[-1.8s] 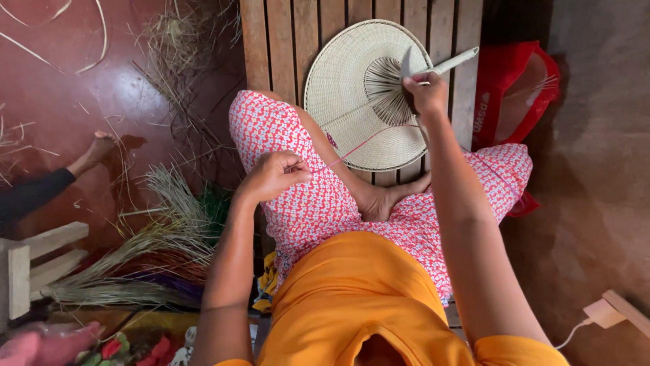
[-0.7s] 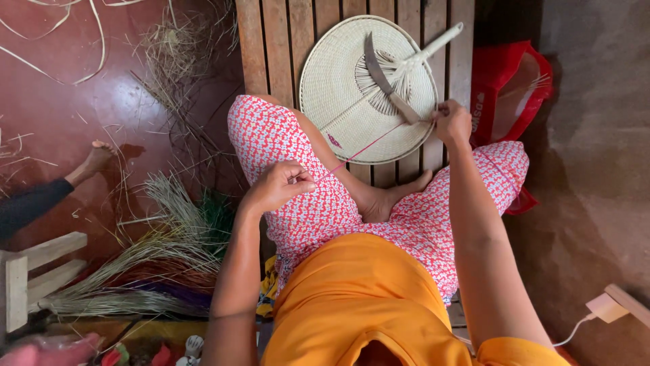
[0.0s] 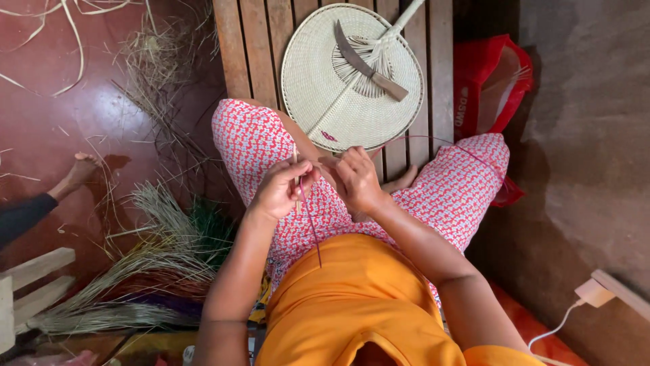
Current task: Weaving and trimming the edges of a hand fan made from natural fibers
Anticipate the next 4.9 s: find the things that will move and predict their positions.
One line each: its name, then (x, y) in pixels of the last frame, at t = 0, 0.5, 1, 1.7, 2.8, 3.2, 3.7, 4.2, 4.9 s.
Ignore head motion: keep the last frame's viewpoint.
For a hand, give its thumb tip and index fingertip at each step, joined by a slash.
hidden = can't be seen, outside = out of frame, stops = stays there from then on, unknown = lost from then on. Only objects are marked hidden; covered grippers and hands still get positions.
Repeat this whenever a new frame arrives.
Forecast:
curved knife with wooden handle: (367, 69) (367, 69) (367, 69) (367, 69) (367, 69) (367, 69) (361, 55) (358, 54) (376, 102)
thin pink fiber strand: (327, 166) (242, 129) (401, 165) (358, 130) (333, 155) (352, 153) (333, 126) (338, 128) (363, 117)
small wooden weaving pick: (296, 161) (106, 186) hidden hidden (351, 144) (357, 151) (328, 136) hidden hidden
left hand: (310, 163)/(311, 169) (67, 159)/(62, 154) (252, 123)/(256, 117) (250, 179)/(246, 184) (355, 159)/(342, 171) (361, 161)/(357, 169) (334, 142)/(342, 147) (333, 137)/(339, 144) (359, 124)/(368, 126)
right hand: (325, 169)/(325, 168) (439, 121)/(438, 117) (342, 146)/(334, 137) (398, 124)/(399, 121) (375, 136)/(371, 133) (360, 140)/(363, 136) (369, 67)/(370, 63) (356, 63)/(366, 55) (376, 109)/(369, 119)

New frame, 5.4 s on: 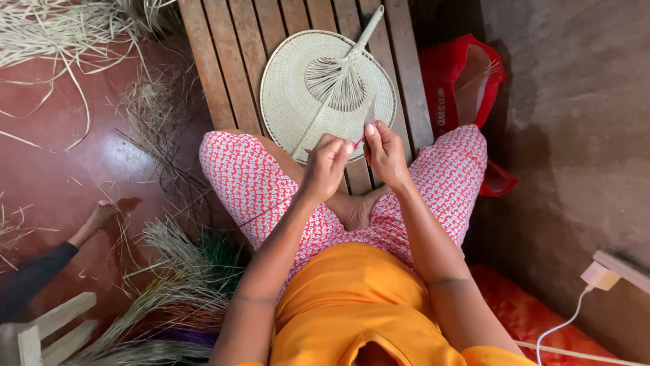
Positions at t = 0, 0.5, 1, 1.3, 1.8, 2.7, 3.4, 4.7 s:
curved knife with wooden handle: (370, 128) (396, 130) (426, 142) (504, 80) (485, 64) (387, 97) (364, 97) (364, 97)
thin pink fiber strand: (355, 144) (372, 145) (282, 208) (358, 139) (340, 131) (307, 140) (314, 132) (203, 115)
left hand: (348, 145)/(351, 147) (371, 149)/(371, 148) (378, 128)/(377, 131) (361, 136)/(361, 133) (339, 136)/(338, 139) (299, 144)/(299, 144) (308, 138)/(309, 140) (190, 122)/(199, 123)
right hand: (369, 126)/(364, 143) (381, 127)/(373, 147) (400, 144)/(395, 165) (484, 88)/(485, 107) (473, 75)/(472, 73) (399, 115)/(405, 111) (382, 96)/(387, 83) (408, 91)/(403, 90)

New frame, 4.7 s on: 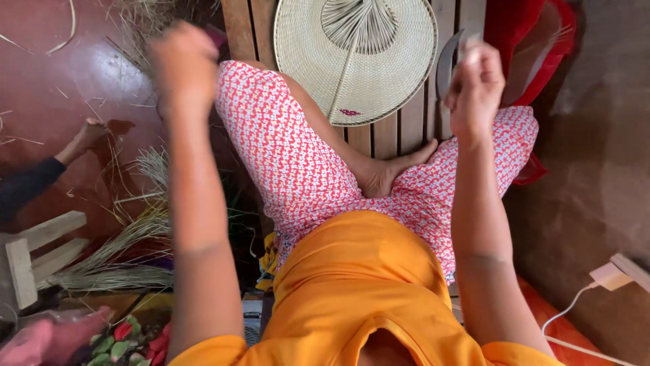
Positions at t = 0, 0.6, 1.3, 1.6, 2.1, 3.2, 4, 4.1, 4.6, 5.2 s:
round woven hand fan: (355, 49) (355, 49) (358, 62) (360, 64) (361, 67) stops
thin pink fiber strand: (215, 43) (351, 102) (351, 109) (351, 110) (350, 109) (265, 53) (266, 51) (265, 51) (267, 51) (271, 51)
small wooden weaving pick: hidden (368, 110) (362, 110) (362, 110) (363, 110) (360, 110) (361, 110) (360, 110) (361, 111) (383, 100)
left hand: (199, 49)/(210, 52) (343, 93)/(347, 102) (347, 95)/(346, 101) (345, 94)/(346, 103) (335, 96)/(338, 96) (333, 95)/(338, 97) (337, 100)/(339, 102) stops
right hand: (467, 56)/(461, 54) (380, 113)/(380, 106) (372, 112)/(370, 109) (372, 111)/(369, 109) (373, 112)/(370, 111) (369, 112)/(371, 110) (369, 114)/(371, 111) (369, 114)/(371, 111) (370, 115)/(371, 113) (389, 108)/(392, 105)

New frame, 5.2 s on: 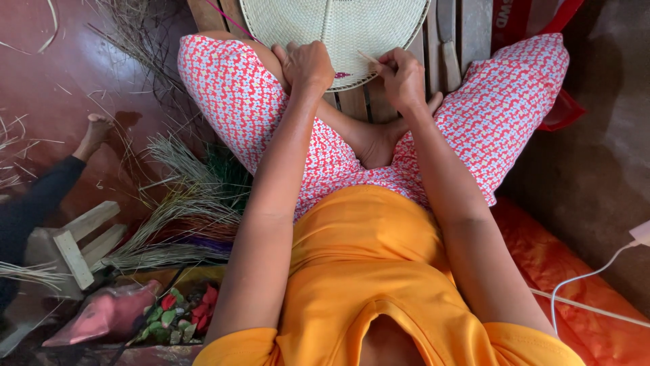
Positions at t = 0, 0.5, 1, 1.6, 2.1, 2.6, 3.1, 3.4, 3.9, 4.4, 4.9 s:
thin pink fiber strand: (232, 20) (239, 25) (237, 22) (239, 24) (239, 24) (240, 25) (237, 25) (234, 27) (235, 28) (241, 29) (243, 31)
small wooden weaving pick: (370, 58) (369, 57) (372, 57) (372, 57) (371, 58) (370, 59) (357, 73) (353, 72) (363, 61) (365, 52) (358, 61)
right hand: (378, 66)/(380, 63) (379, 67)/(381, 63) (380, 66)/(383, 63) (379, 67)/(382, 64) (379, 68)/(382, 65) (378, 70)/(381, 65) (369, 77)/(371, 73) (363, 71)/(367, 69) (373, 68)/(376, 64) (371, 63)/(375, 63) (350, 72)/(351, 72)

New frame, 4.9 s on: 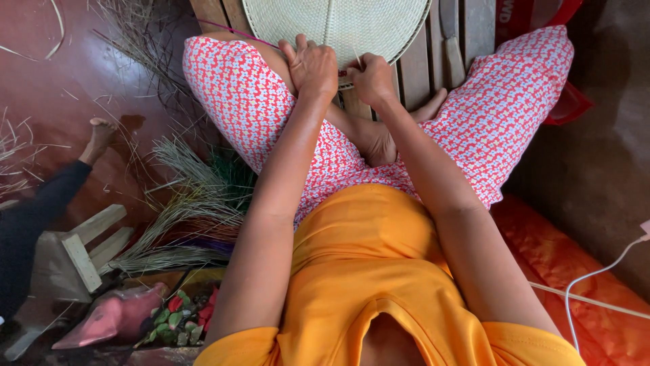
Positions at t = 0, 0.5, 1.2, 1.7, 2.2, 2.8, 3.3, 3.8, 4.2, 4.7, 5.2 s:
round woven hand fan: (336, 26) (331, 24) (324, 24) (322, 20) outside outside outside (304, 33) stops
thin pink fiber strand: (244, 34) (243, 32) (342, 66) (345, 69) (336, 65) (340, 67) (344, 68) (362, 55) (349, 62) (345, 59) (347, 65)
small wooden weaving pick: (359, 61) (357, 63) (354, 65) (355, 65) hidden hidden hidden (392, 45) (358, 72) stops
left hand: (322, 58)/(325, 62) (324, 55)/(329, 62) (320, 55)/(326, 60) (327, 58)/(329, 60) (316, 59)/(323, 66) (311, 59)/(317, 66) (314, 52)/(319, 57) (356, 55)/(355, 54) (338, 58)/(339, 63) (336, 55)/(331, 65) (340, 62)/(339, 69)
right hand: (351, 71)/(351, 72) (344, 66)/(350, 74) (348, 77)/(339, 73) (347, 77)/(338, 73) (344, 70)/(350, 71) (342, 70)/(355, 70) (358, 66)/(369, 67) (375, 48)/(383, 55) (368, 70)/(372, 64) (366, 73)/(365, 73) (364, 74)/(364, 72)

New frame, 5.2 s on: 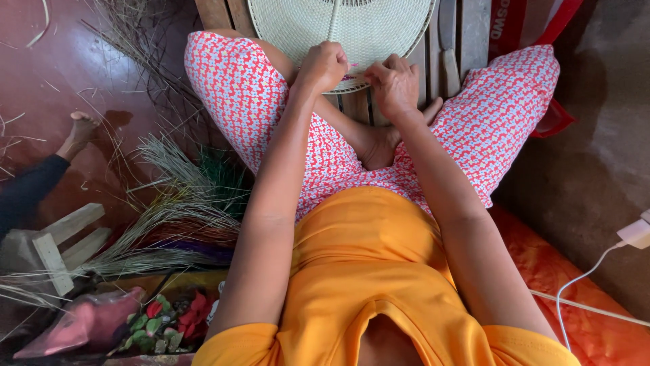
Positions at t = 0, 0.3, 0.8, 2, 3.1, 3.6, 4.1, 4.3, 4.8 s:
round woven hand fan: (340, 30) (344, 29) (354, 24) (362, 24) (367, 25) (356, 24) (349, 26) stops
thin pink fiber strand: (352, 66) (350, 76) (346, 75) (348, 76) (349, 75) (349, 77) (362, 76) stops
small wooden weaving pick: (359, 75) (361, 76) (358, 75) (364, 68) (381, 51) (362, 66) (384, 68) (407, 59) (399, 65)
left hand: (345, 63)/(344, 70) (337, 66)/(336, 65) (327, 67)/(329, 66) (333, 68)/(332, 67) (336, 63)/(335, 66) (337, 63)/(338, 68) (335, 63)/(337, 65) (332, 68)/(341, 67) (325, 59)/(328, 62)
right hand: (369, 76)/(369, 74) (365, 77)/(370, 73) (364, 76)/(371, 73) (374, 71)/(381, 70) (386, 60)/(392, 64) (355, 74)/(365, 79) (384, 72)/(394, 76) (401, 69)/(410, 75) (393, 72)/(402, 74)

